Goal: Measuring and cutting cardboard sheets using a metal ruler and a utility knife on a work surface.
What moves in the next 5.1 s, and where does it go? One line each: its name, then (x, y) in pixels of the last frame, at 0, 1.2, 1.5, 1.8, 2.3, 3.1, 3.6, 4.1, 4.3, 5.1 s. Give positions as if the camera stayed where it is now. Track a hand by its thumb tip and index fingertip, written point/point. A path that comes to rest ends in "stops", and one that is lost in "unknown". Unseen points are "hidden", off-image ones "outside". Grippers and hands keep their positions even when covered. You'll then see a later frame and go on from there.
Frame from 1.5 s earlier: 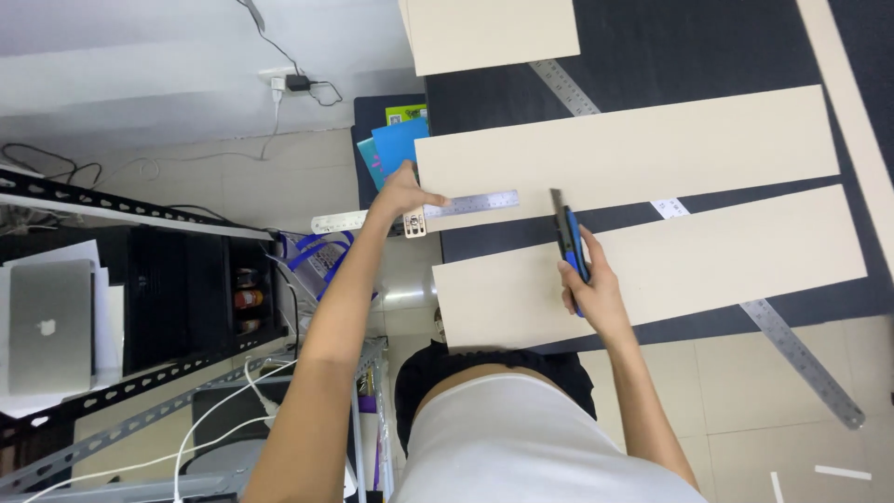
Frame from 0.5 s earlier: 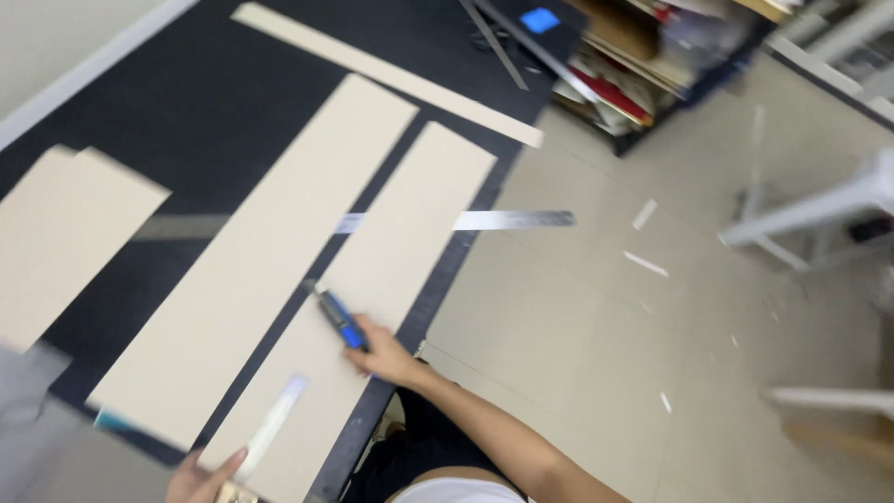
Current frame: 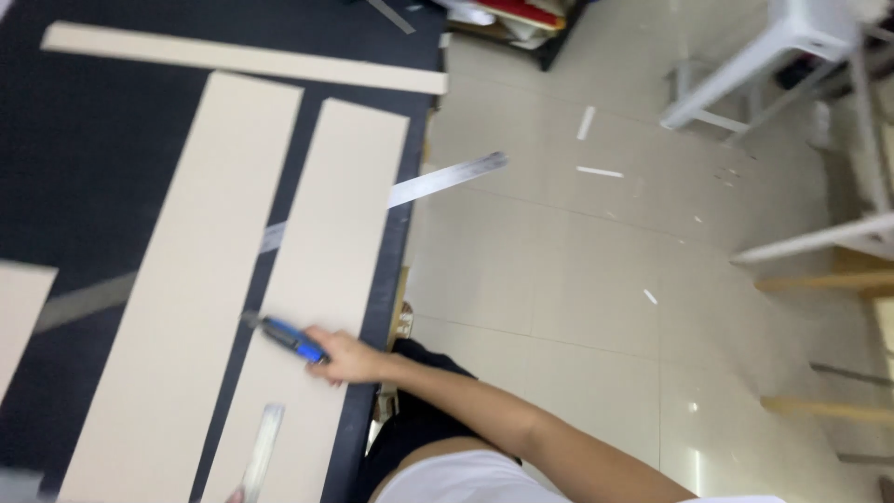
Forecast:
blue and black utility knife: (289, 338) (268, 399) (272, 430) (288, 420) (274, 352) (337, 426) (395, 306) (377, 221) (310, 126) (266, 265)
short metal ruler with stop clip: (256, 468) outside outside outside outside outside outside outside outside outside
long wide beige cardboard sheet: (319, 293) (319, 293) (319, 293) (319, 293) (319, 293) (319, 293) (312, 325) (339, 217) (322, 149) (343, 252)
left hand: (241, 471)/(213, 468) (227, 487)/(194, 502) (226, 490)/outside (226, 494)/outside (275, 502)/outside outside outside outside outside outside
right hand: (310, 367)/(299, 341) (294, 412)/(264, 380) (311, 437)/(277, 424) (320, 424)/(290, 410) (286, 361)/(269, 330) (379, 437)/(343, 423) (389, 331)/(389, 321) (348, 241)/(358, 223) (319, 164)/(312, 148) (288, 274)/(269, 255)

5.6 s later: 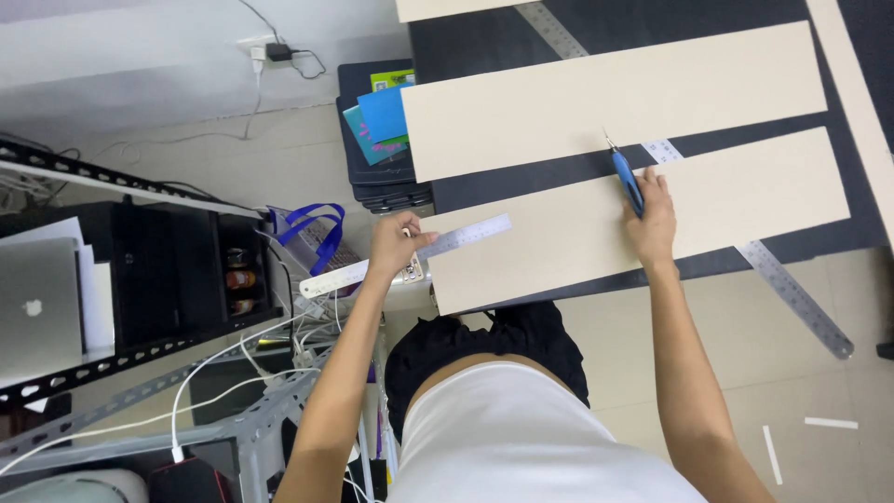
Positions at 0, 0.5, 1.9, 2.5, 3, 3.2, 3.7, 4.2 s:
blue and black utility knife: (626, 177) (629, 177) (531, 238) (585, 208) (584, 207) (552, 253) (541, 304) (664, 314)
short metal ruler with stop clip: (408, 254) (409, 255) (416, 234) (415, 227) (421, 280) (423, 277) (424, 277) (399, 241)
long wide beige cardboard sheet: (640, 224) (642, 222) (643, 218) (643, 218) (643, 218) (643, 218) (643, 218) (663, 166)
left hand: (435, 239)/(425, 229) (437, 238)/(425, 230) (450, 226)/(438, 220) (447, 219)/(437, 212) (457, 274)/(427, 223) (458, 272)/(429, 231) (459, 271)/(431, 237) (436, 228)/(412, 198)
right hand: (626, 202)/(634, 177) (627, 203)/(636, 178) (537, 273)/(536, 237) (578, 226)/(601, 194) (578, 224)/(605, 199) (552, 282)/(562, 248) (544, 350)/(541, 311) (643, 331)/(647, 326)

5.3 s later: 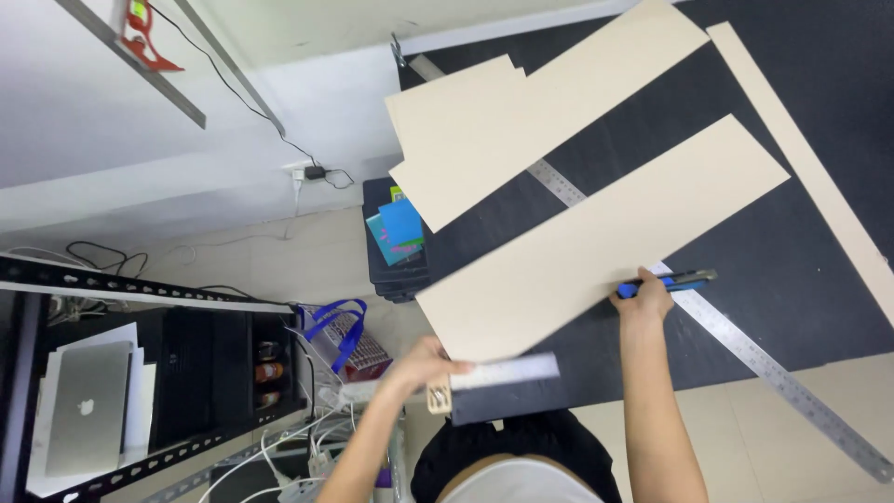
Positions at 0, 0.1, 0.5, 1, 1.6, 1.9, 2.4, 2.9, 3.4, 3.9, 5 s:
blue and black utility knife: (666, 284) (670, 285) (810, 252) (585, 234) (597, 250) (543, 283) (501, 311) (549, 308) (524, 353) (521, 374) (772, 290)
short metal ruler with stop clip: (444, 380) (459, 398) (406, 401) (382, 359) (398, 316) (404, 316) (404, 312) (408, 325) (414, 363) (413, 363) (472, 344)
long wide beige cardboard sheet: (608, 245) (613, 253) (732, 251) (616, 300) (600, 293) (611, 293) (611, 293) (611, 293) (611, 293) (611, 293) (625, 244)
left hand: (472, 370)/(467, 350) (491, 394)/(487, 372) (433, 393)/(426, 385) (402, 340)/(388, 315) (421, 314)/(420, 295) (432, 307)/(427, 298) (432, 304)/(427, 295) (433, 320)/(406, 276) (448, 356)/(419, 320) (446, 355)/(417, 325) (487, 327)/(458, 320)
right hand: (639, 262)/(659, 277) (643, 265)/(666, 282) (769, 267)/(790, 261) (605, 259)/(597, 251) (581, 267)/(581, 262) (541, 301)/(549, 290) (511, 346)/(504, 316) (548, 316)/(563, 292) (523, 380)/(528, 343) (534, 419)/(522, 377) (742, 321)/(762, 317)

